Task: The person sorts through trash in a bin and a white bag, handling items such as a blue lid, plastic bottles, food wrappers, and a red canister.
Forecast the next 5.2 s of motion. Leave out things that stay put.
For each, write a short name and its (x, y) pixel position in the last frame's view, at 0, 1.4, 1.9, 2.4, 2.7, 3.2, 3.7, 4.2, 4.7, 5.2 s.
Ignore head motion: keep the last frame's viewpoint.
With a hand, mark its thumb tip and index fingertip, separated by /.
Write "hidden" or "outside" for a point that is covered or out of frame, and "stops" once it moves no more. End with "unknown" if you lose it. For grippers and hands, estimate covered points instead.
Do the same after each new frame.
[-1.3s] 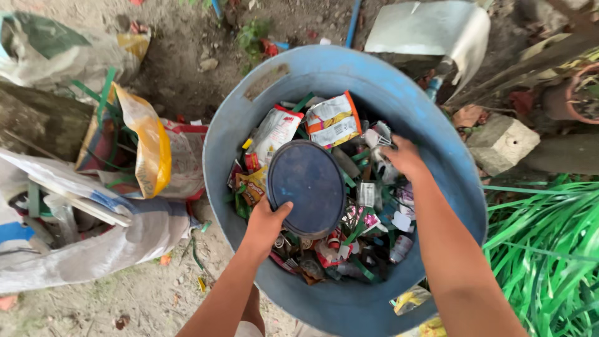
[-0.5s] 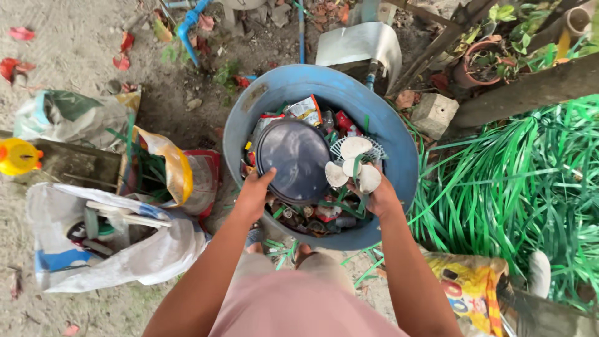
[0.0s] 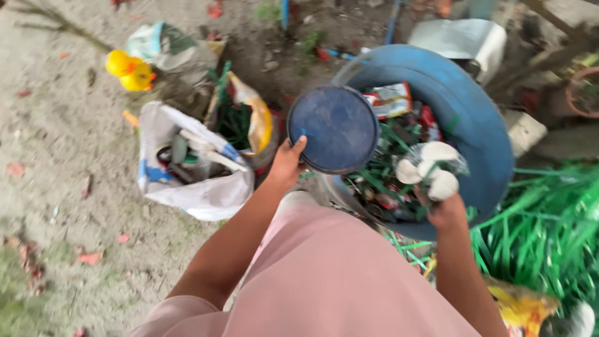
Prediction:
round dark blue lid: (333, 129) (168, 246) (232, 184) (189, 165) (178, 160) (187, 163) (196, 186) (182, 181) stops
small white fan with grille: (431, 170) (188, 163) stops
white woven sack with blue stripe: (192, 164) (192, 164) (192, 164) (196, 171) (187, 173) (187, 169) (190, 168) (185, 145) (187, 166) (187, 166)
left hand: (303, 138)/(307, 136) (114, 287)/(121, 278) (160, 212)/(167, 212) (149, 206)/(144, 209) (142, 206)/(140, 206) (134, 204)/(132, 204) (140, 201)/(137, 199) (206, 162)/(206, 157) (342, 158)/(350, 143) (370, 200)/(378, 184)
right hand: (437, 179)/(433, 170) (161, 160)/(164, 150) (222, 171)/(221, 150) (169, 159)/(172, 138) (159, 158)/(152, 132) (164, 154)/(156, 130) (166, 183)/(156, 156) (293, 151)/(295, 149) (436, 203)/(432, 199) (474, 254)/(467, 248)

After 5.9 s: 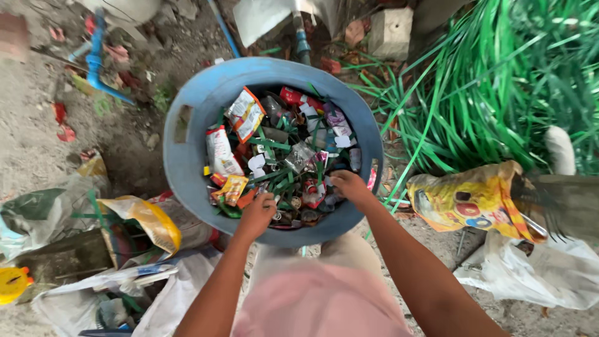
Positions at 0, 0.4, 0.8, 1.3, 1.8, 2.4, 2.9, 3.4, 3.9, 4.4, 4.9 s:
purple and pink bottle: (337, 121) (337, 121) (335, 111) (302, 133) (286, 153) (265, 166) (266, 168) (264, 172) (284, 162) (305, 169) (323, 181)
flat off-white plastic case: hidden hidden hidden hidden (316, 130) (323, 136) (324, 141) (329, 129) (323, 157) (346, 161) (380, 167)
left hand: (274, 204)/(271, 195) (296, 180)/(292, 170) (287, 178)/(285, 168) (303, 150)/(291, 134) (288, 160)/(276, 151) (266, 169)/(254, 163) (266, 171)/(256, 166) (260, 174)/(259, 170) (271, 161)/(287, 162) (292, 165)/(310, 171) (318, 178)/(328, 179)
right hand: (333, 177)/(333, 174) (333, 129)/(344, 112) (332, 127)/(345, 116) (307, 145)/(313, 122) (296, 154)/(293, 146) (326, 140)/(328, 128) (327, 145)/(326, 134) (337, 131)/(340, 128) (333, 162)/(334, 155) (336, 172)/(335, 161) (380, 172)/(372, 172)

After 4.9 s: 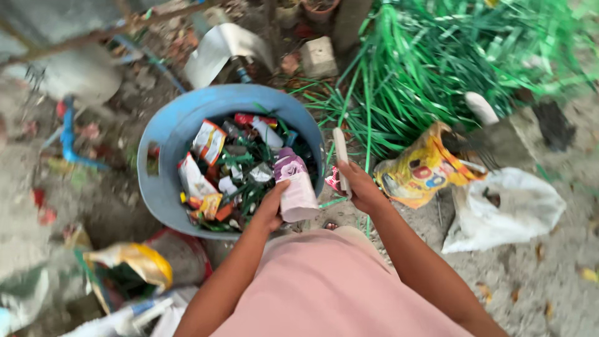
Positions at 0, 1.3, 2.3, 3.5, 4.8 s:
white woven sack with blue stripe: (140, 318) (140, 318) (140, 318) outside (133, 327)
purple and pink bottle: (294, 184) outside outside outside (157, 326)
flat off-white plastic case: (342, 159) (135, 317) hidden hidden hidden
left hand: (288, 182)/(299, 182) outside outside outside outside
right hand: (342, 163)/(337, 166) (143, 306)/(132, 294) outside outside (170, 310)/(149, 305)

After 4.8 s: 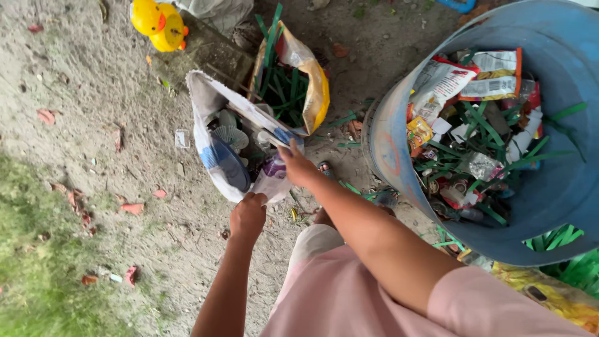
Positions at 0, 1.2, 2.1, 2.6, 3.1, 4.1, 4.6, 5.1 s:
white woven sack with blue stripe: (241, 139) (219, 154) stops
purple and pink bottle: (272, 170) (257, 168) stops
white plastic bottle: (524, 136) (502, 142) (479, 153) (429, 162) (412, 163) (230, 192) (217, 211) (255, 184)
crumpled clear plastic bottle: hidden (519, 100) (519, 100) (514, 98) (528, 138) (249, 149) (212, 142) (211, 137)
left hand: (263, 206)/(264, 200) (477, 174)/(469, 158) (521, 158)/(506, 146) (468, 152)/(466, 147) (461, 152)/(446, 144) (219, 209)/(214, 204) (187, 219)/(189, 212) (235, 210)/(217, 197)
right hand: (292, 170)/(280, 146) (524, 153)/(535, 146) (519, 165)/(516, 160) (508, 107)/(530, 86) (539, 165)/(555, 155) (251, 170)/(258, 143) (200, 162)/(210, 130) (229, 192)/(230, 185)

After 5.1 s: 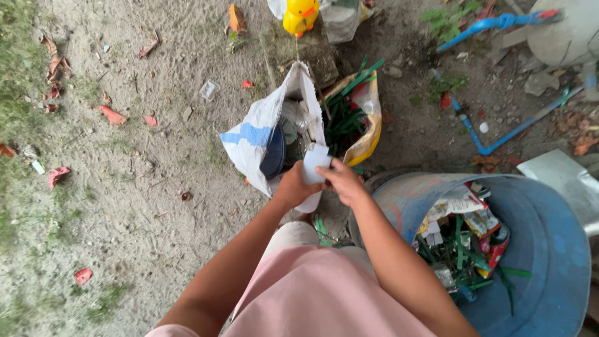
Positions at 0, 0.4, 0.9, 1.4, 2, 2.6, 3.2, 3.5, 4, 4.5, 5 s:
white woven sack with blue stripe: (276, 131) (278, 130) (291, 124) (275, 129) stops
white plastic bottle: (314, 173) (300, 146) hidden hidden hidden hidden hidden hidden hidden hidden hidden
red Pringles can: (494, 251) (494, 251) (494, 251) (494, 251) (494, 251) (494, 251) (491, 256) (490, 258) (448, 233) (441, 241) (441, 241)
clear bottle with pink label: hidden hidden hidden hidden (544, 263) (544, 263) (544, 263) (544, 263) (544, 263) (499, 253) (531, 273)
left hand: (323, 186)/(306, 165) (251, 150)/(243, 151) (270, 146)/(263, 145) (441, 228)/(449, 217) (449, 265)/(452, 253) (454, 284)/(461, 272) (467, 277)/(472, 263) (476, 281)/(476, 264) (489, 255)/(484, 244) (479, 262)/(476, 247) (478, 264)/(466, 245)
right hand: (319, 168)/(318, 162) (306, 146)/(311, 141) (331, 163)/(328, 163) (445, 232)/(440, 221) (447, 275)/(456, 275) (508, 281)/(521, 278) (489, 271)/(501, 271) (486, 276)/(494, 271) (514, 278)/(506, 269) (479, 249)/(483, 249) (505, 281)/(502, 277)

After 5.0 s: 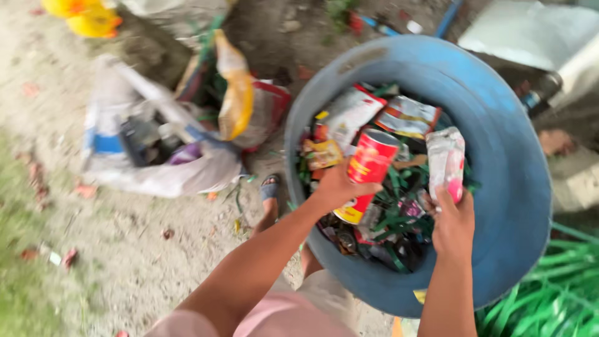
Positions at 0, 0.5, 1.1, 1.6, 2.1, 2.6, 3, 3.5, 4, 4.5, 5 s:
red Pringles can: (366, 175) (219, 186) (213, 197) (324, 287) (377, 305) (393, 307) (347, 263) (204, 170) (124, 142) (123, 143) (55, 105)
clear bottle with pink label: (446, 165) (265, 176) (192, 221) outside outside outside (308, 207) (68, 154) (42, 148) (13, 151) (27, 151)
left hand: (378, 190)/(367, 170) (214, 200)/(210, 175) (183, 234)/(192, 176) (291, 311)/(347, 279) (352, 334)/(393, 300) (357, 330)/(402, 298) (289, 208)/(300, 196) (116, 164)/(109, 154) (108, 184)/(94, 155) (86, 175)/(70, 162) (87, 179)/(85, 169)
right hand: (443, 189)/(446, 183) (309, 200)/(320, 181) (245, 224)/(265, 193) (393, 310)/(412, 283) outside outside/(436, 315) (392, 307)/(425, 272) (209, 197)/(243, 168) (107, 153)/(146, 127) (105, 151)/(147, 125) (31, 113)/(58, 74)

